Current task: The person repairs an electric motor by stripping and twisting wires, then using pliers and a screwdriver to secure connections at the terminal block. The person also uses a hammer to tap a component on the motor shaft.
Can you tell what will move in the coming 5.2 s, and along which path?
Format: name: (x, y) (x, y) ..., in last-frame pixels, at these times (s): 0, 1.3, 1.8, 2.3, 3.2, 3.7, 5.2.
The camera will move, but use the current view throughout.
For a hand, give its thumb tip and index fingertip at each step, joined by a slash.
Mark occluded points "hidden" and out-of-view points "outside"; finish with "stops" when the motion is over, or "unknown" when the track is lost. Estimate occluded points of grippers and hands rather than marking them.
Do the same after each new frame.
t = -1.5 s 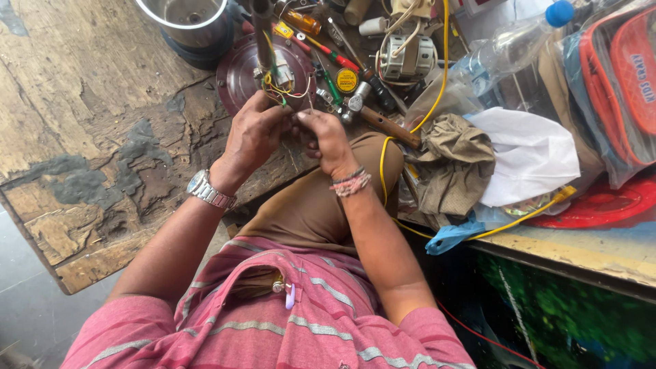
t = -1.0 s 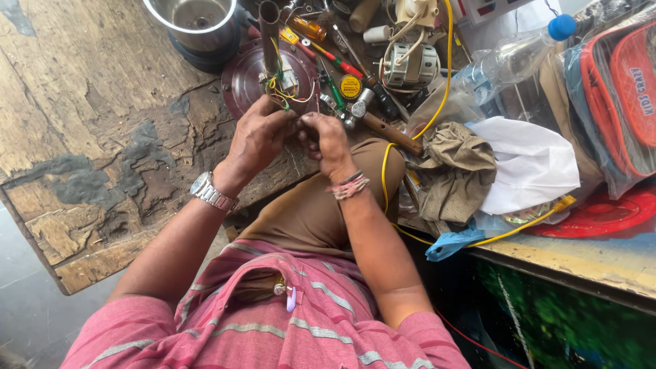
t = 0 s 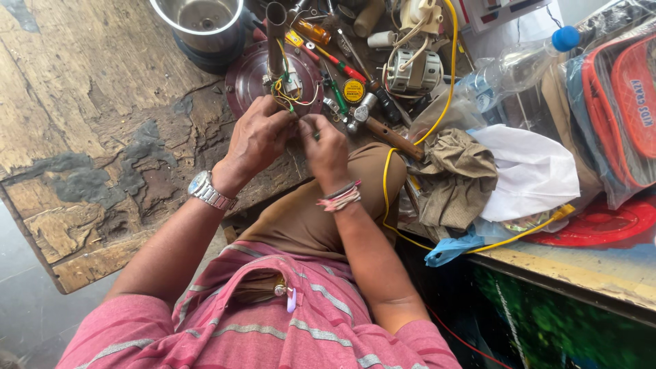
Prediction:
small green screwdriver: hidden (332, 96) (325, 134) (323, 137) (319, 143) hidden hidden
right hand: (300, 120)/(306, 117) (307, 91)/(307, 81) (308, 125)/(311, 119) (306, 129)/(309, 119) (307, 131)/(312, 117) (313, 123)/(303, 128) (309, 131)/(312, 123)

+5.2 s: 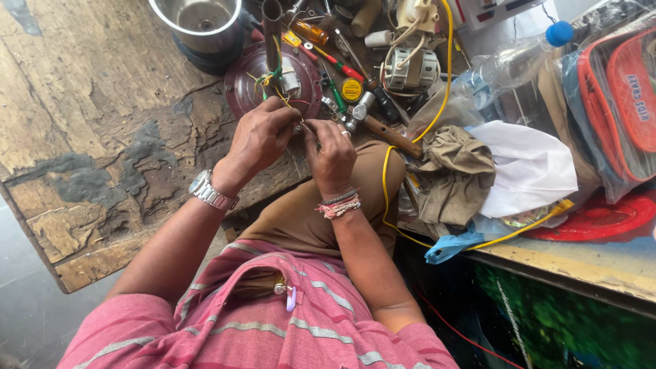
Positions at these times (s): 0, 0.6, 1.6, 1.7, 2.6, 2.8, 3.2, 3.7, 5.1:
maroon fan motor with metal rod and wires: (273, 85) (272, 88) (272, 88) (274, 87) (281, 96) (278, 100) (275, 112) (275, 106) (269, 107)
small green screwdriver: hidden (322, 143) (323, 142) (325, 142) (319, 133) (321, 132) (340, 125) hidden (259, 159)
left hand: (294, 125)/(298, 116) (294, 125)/(296, 115) (293, 128)/(297, 119) (294, 128)/(297, 120) (281, 86)/(280, 57) (280, 81)/(281, 60) (274, 74)/(268, 62) (281, 63)/(274, 48) (288, 70)/(274, 66)
right hand: (307, 129)/(310, 121) (308, 129)/(314, 126) (306, 130)/(311, 126) (305, 128)/(311, 124) (304, 138)/(305, 136) (304, 136)/(306, 132) (323, 118)/(324, 113) (301, 140)/(308, 131) (274, 98)/(284, 89)

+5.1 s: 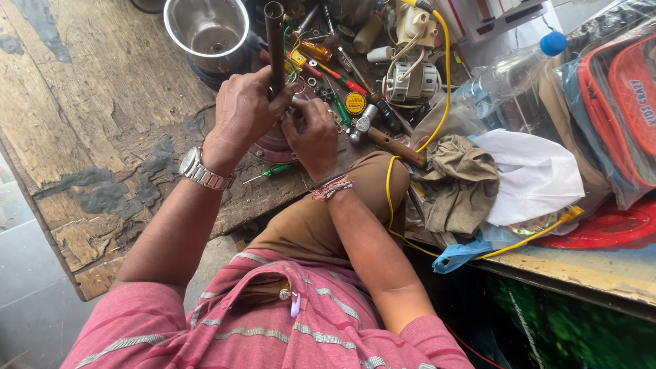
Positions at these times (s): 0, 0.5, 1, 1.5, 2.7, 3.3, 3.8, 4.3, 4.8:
red-handled pliers: (266, 57) (266, 57) (266, 57) (266, 57) (305, 55) (329, 37) (374, 130) (330, 141) (327, 131)
left hand: (296, 86)/(283, 82) (294, 85)/(279, 89) (290, 85)/(276, 90) (294, 85)/(278, 94) (282, 95)/(269, 94) (281, 90)/(269, 94) (288, 94)/(269, 98) (283, 94)/(268, 93) (283, 92)/(270, 92)
right hand: (284, 112)/(293, 104) (282, 111)/(291, 103) (278, 112)/(287, 100) (319, 129)/(322, 124) (320, 65)/(330, 64) (337, 58)/(334, 50) (357, 161)/(359, 146) (349, 159)/(340, 139) (345, 150)/(336, 127)

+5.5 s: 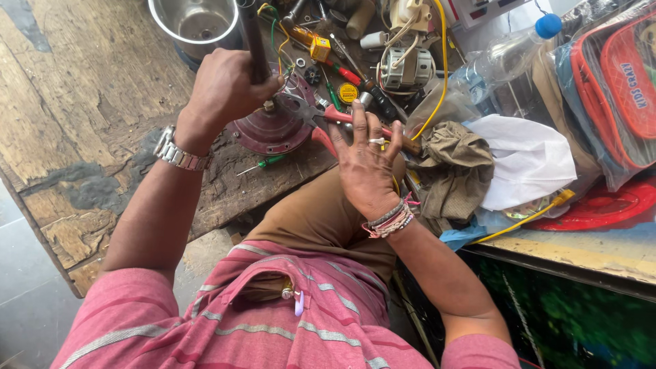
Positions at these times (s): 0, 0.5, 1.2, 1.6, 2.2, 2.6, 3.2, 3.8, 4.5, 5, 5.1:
red-handled pliers: (326, 123) (325, 126) (322, 126) (316, 127) (328, 124) (323, 126) (317, 133) (325, 125) (321, 127) (320, 121) (319, 120)
left hand: (278, 83)/(260, 82) (278, 81)/(263, 80) (278, 80)/(263, 82) (279, 81)/(263, 84) (280, 79)/(264, 82) (279, 79)/(262, 83) (281, 83)/(266, 87) (279, 80)/(266, 80) (284, 79)/(273, 80) (293, 74)/(284, 67) (299, 66)/(289, 65)
right hand: (346, 151)/(334, 125) (345, 154)/(332, 125) (341, 153)/(331, 127) (338, 159)/(322, 129) (349, 154)/(337, 125) (342, 158)/(329, 127) (335, 171)/(323, 138) (347, 156)/(334, 126) (341, 163)/(324, 132) (345, 152)/(323, 124) (343, 150)/(325, 123)

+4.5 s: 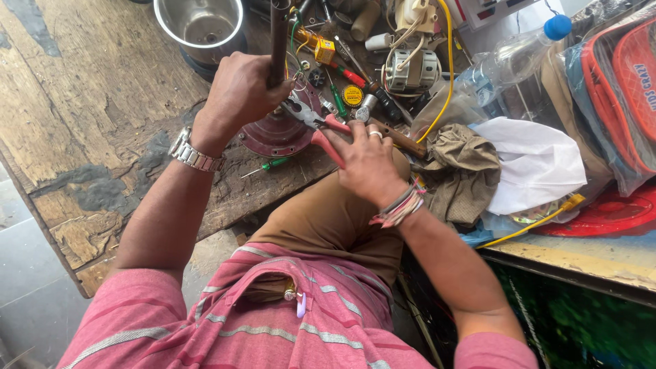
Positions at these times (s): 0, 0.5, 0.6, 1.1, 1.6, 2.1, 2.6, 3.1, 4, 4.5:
red-handled pliers: (324, 130) (322, 125) (320, 124) (303, 151) (306, 145) (327, 126) (320, 118) (315, 124) (316, 134) (322, 119)
left hand: (287, 82)/(276, 83) (295, 78)/(286, 71) (301, 70)/(292, 69) (294, 1)/(288, 32) (302, 5)/(295, 35) (300, 9)/(294, 42) (307, 17)/(296, 50) (293, 38)/(279, 62) (290, 24)/(280, 54) (293, 18)/(288, 47)
right hand: (345, 166)/(327, 135) (348, 155)/(326, 127) (347, 153)/(328, 126) (303, 184)/(297, 147) (309, 179)/(300, 143) (354, 158)/(334, 130) (353, 147)/(334, 121) (346, 149)/(332, 127) (345, 174)/(321, 140) (352, 145)/(333, 119)

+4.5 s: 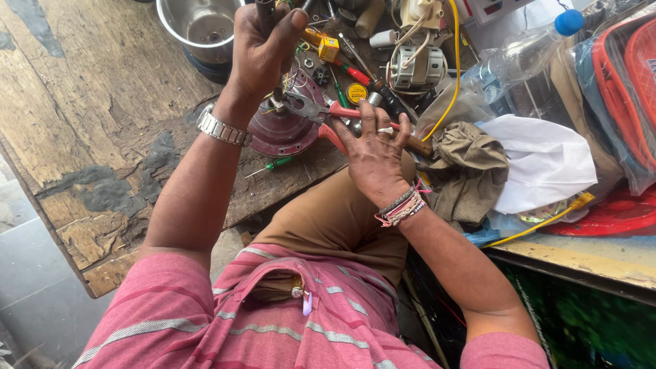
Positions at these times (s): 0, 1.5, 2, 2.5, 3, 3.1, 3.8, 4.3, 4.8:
red-handled pliers: (327, 120) (333, 167) (264, 169) (195, 171) stops
left hand: (297, 18)/(291, 47) (308, 15)/(305, 32) (298, 14)/(289, 38) (307, 33)/(289, 53) (305, 35)/(283, 56) (303, 36)/(283, 56) (291, 136)/(282, 124) (280, 127)/(279, 130) (265, 126)/(241, 86)
right hand: (356, 144)/(336, 119) (353, 202)/(324, 169) (220, 203)/(213, 185) (317, 105)/(314, 101) (301, 103)/(307, 91) (295, 92)/(301, 72) (294, 124)/(288, 114) (293, 125)/(291, 118) (293, 114)/(290, 106)

